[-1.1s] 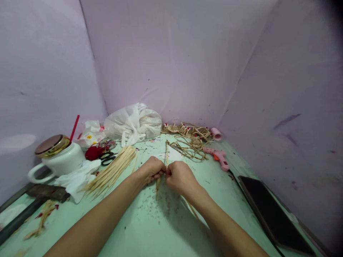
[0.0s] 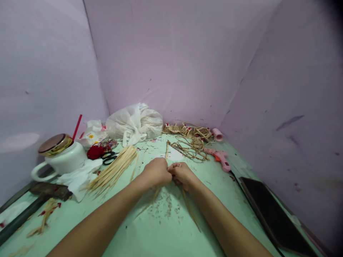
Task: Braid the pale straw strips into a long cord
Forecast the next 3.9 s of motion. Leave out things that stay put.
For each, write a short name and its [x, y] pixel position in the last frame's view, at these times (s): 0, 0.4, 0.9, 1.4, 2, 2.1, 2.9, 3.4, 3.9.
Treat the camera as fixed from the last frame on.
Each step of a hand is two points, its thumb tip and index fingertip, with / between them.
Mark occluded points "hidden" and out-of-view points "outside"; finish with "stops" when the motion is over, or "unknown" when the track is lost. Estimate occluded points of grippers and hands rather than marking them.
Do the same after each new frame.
pale straw braid with loose strands: [167, 157] [167, 157] [167, 169] [168, 172] [165, 171] [166, 171] [166, 160] [166, 172] [166, 173]
left hand: [165, 178]/[166, 178] [172, 180]/[171, 180] [167, 173]/[167, 174] [169, 175]/[166, 175] [167, 172]/[163, 173] [168, 172]/[163, 172] [172, 183]/[171, 182] [165, 171]/[167, 173] [166, 177]/[165, 179]
right hand: [169, 173]/[169, 172] [170, 174]/[171, 173] [168, 172]/[169, 174] [174, 177]/[173, 178] [174, 166]/[173, 168] [174, 165]/[173, 165] [169, 174]/[169, 173] [167, 173]/[168, 173] [171, 177]/[172, 180]

